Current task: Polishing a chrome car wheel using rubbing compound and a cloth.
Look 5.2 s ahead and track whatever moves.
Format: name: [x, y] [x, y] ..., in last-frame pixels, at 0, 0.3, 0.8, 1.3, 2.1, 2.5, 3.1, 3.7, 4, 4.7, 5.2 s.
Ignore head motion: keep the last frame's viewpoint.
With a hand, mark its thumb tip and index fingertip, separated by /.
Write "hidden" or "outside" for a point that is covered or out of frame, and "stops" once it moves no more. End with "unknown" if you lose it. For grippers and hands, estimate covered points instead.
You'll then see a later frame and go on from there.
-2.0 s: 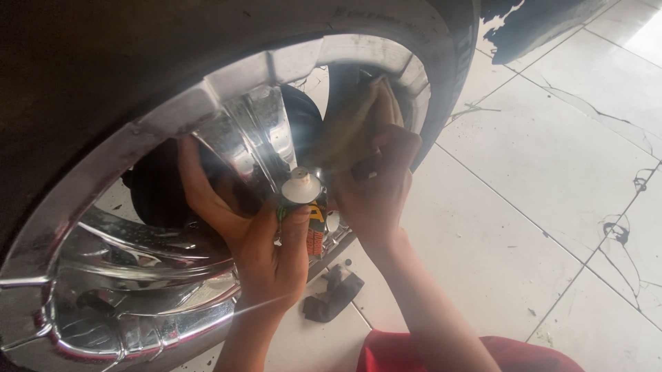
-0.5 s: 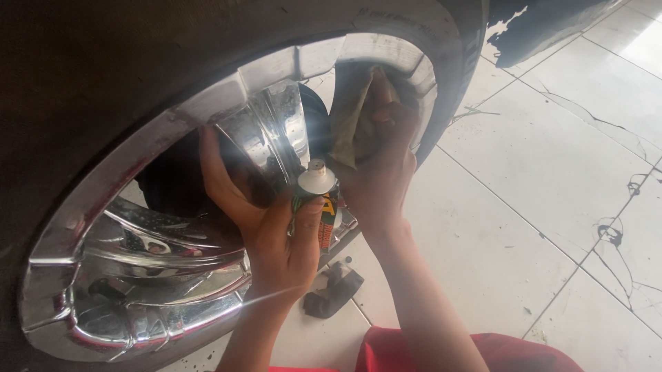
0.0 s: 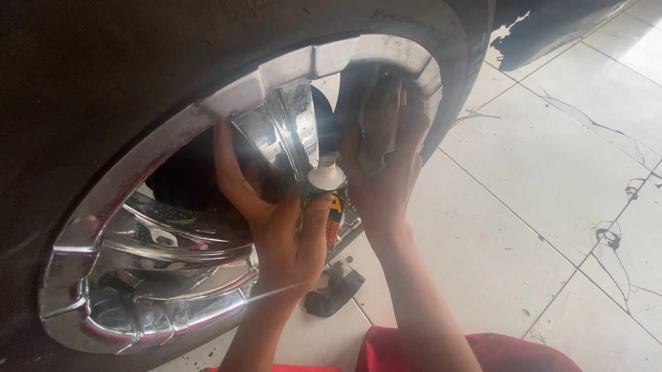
olive-grey polishing cloth: [380, 122] [386, 119] [404, 128] [399, 131] [396, 131] [399, 125] [400, 129] [388, 132] [378, 122] [387, 132] [393, 137]
left hand: [322, 199]/[326, 170] [321, 197]/[324, 161] [326, 196]/[324, 170] [324, 198]/[326, 176] [324, 198]/[326, 172] [324, 198]/[326, 170] [323, 197]/[324, 172] [320, 196]/[322, 172] [320, 199]/[322, 169] [322, 202]/[321, 165] [332, 205]/[319, 157]
right hand: [349, 133]/[398, 104] [353, 136]/[394, 97] [361, 134]/[404, 86] [359, 137]/[405, 99] [357, 140]/[392, 102] [362, 135]/[397, 88] [359, 136]/[402, 89] [355, 148]/[396, 113] [352, 134]/[394, 89] [355, 143]/[391, 124] [363, 147]/[389, 130]

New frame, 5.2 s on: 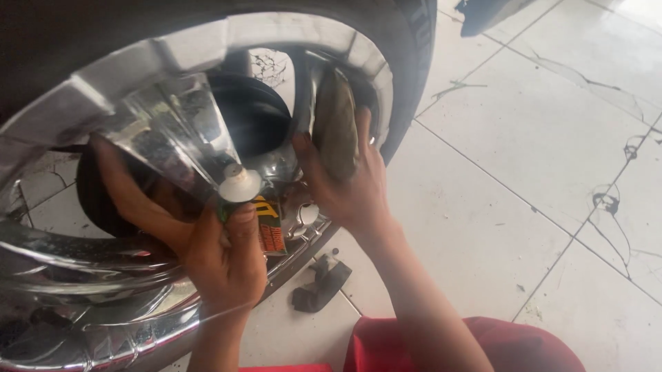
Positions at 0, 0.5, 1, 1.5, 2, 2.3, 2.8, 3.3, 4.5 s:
green tube of rubbing compound: [258, 215] [265, 218] [260, 221] [270, 220] [253, 227] [250, 229] [253, 226] stops
olive-grey polishing cloth: [335, 124] [350, 129] [354, 138] [342, 160] [334, 140] [321, 178] [311, 202] [321, 172] [316, 183]
left hand: [235, 216]/[230, 159] [249, 227]/[235, 159] [248, 216]/[256, 213] [252, 221]/[209, 157] [228, 223]/[246, 180] [227, 221]/[244, 183] [227, 220]/[249, 189] [226, 225]/[252, 186] [219, 227]/[246, 177]
right hand: [300, 139]/[332, 116] [306, 149]/[331, 106] [306, 161]/[337, 130] [301, 181]/[337, 136] [301, 157]/[334, 102] [289, 216]/[316, 160] [290, 246]/[305, 217] [321, 210]/[331, 151] [314, 229]/[327, 159]

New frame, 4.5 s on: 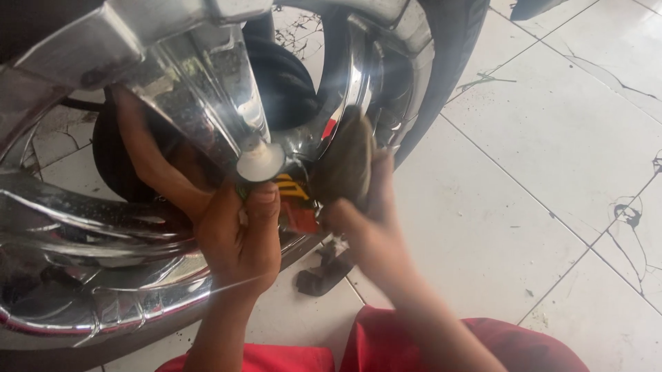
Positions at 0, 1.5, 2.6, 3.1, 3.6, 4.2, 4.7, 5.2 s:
green tube of rubbing compound: [284, 193] [281, 201] [281, 201] [279, 203] [279, 204] [273, 204] [267, 211] [194, 253]
olive-grey polishing cloth: [344, 163] [336, 180] [333, 190] [331, 189] [329, 192] [326, 175] [301, 200] [244, 265]
left hand: [255, 193]/[280, 147] [266, 194]/[274, 175] [264, 194]/[264, 168] [257, 202]/[278, 162] [252, 203]/[274, 159] [238, 197]/[239, 154] [239, 198]/[261, 160] [189, 240]/[221, 210]
right hand: [338, 211]/[358, 140] [313, 224]/[332, 214] [303, 243]/[321, 210] [320, 228]/[336, 201] [311, 234]/[327, 216] [288, 216]/[337, 176] [318, 221]/[333, 218] [361, 183]/[359, 174]

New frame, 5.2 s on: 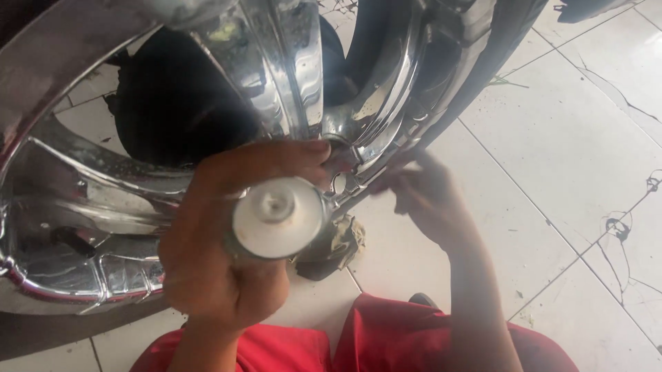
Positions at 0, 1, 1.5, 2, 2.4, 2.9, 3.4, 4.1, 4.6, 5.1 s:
green tube of rubbing compound: [277, 227] [347, 218] [375, 255] [365, 266] [347, 258] [340, 260] [348, 251] [364, 244] stops
olive-grey polishing cloth: [333, 246] [376, 244] [448, 244] [488, 242] [407, 312] [474, 308] [457, 274] [498, 294] [512, 299] [531, 282]
left hand: [283, 212]/[300, 182] [353, 207]/[359, 206] [390, 234]/[408, 229] [379, 243]/[395, 238] [347, 231]/[375, 216] [348, 232]/[376, 218] [354, 223]/[370, 203] [375, 216]/[380, 221] [382, 217]/[393, 218] [380, 217]/[398, 209]
right hand: [397, 171]/[395, 162] [429, 222]/[423, 206] [465, 180]/[440, 163] [468, 185]/[461, 166] [455, 218]/[443, 205] [490, 255]/[424, 257] [462, 225]/[457, 212] [454, 235]/[421, 222] [490, 239]/[456, 248] [491, 214]/[464, 207]

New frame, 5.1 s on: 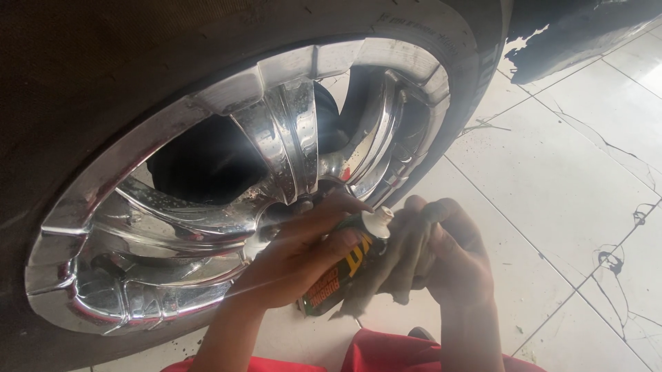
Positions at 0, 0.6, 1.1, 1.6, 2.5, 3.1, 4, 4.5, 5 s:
green tube of rubbing compound: [344, 262] [346, 265] [346, 279] [333, 258] [355, 249] [362, 244] [372, 250] [387, 250] [373, 225]
olive-grey polishing cloth: [401, 258] [406, 252] [414, 250] [399, 262] [411, 242] [420, 250] [429, 255] [439, 244] [448, 226]
left hand: [354, 236]/[372, 230] [354, 237]/[363, 239] [358, 252]/[378, 237] [345, 224]/[357, 227] [365, 246]/[365, 247] [380, 250]/[375, 244] [381, 256]/[376, 252] [386, 253]/[391, 238] [375, 217]/[384, 211]
right hand: [447, 233]/[427, 227] [420, 230]/[424, 216] [433, 215]/[414, 212] [410, 248]/[395, 213] [426, 208]/[406, 206] [417, 223]/[410, 216] [427, 233]/[414, 224] [447, 217]/[429, 211] [470, 196]/[454, 182]

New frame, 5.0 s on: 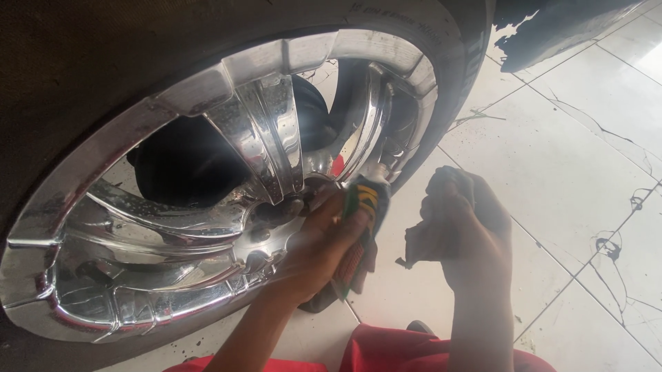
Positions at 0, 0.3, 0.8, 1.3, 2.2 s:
olive-grey polishing cloth: [434, 219] [425, 214] [418, 216] [413, 222] [414, 227]
left hand: [362, 214]/[372, 207] [365, 230]/[366, 207] [369, 237]/[373, 228] [363, 226]/[365, 225] [364, 224]/[362, 218]
right hand: [454, 189]/[439, 175] [441, 180]/[428, 169] [430, 182]/[413, 173] [415, 191]/[401, 183] [408, 199]/[393, 201]

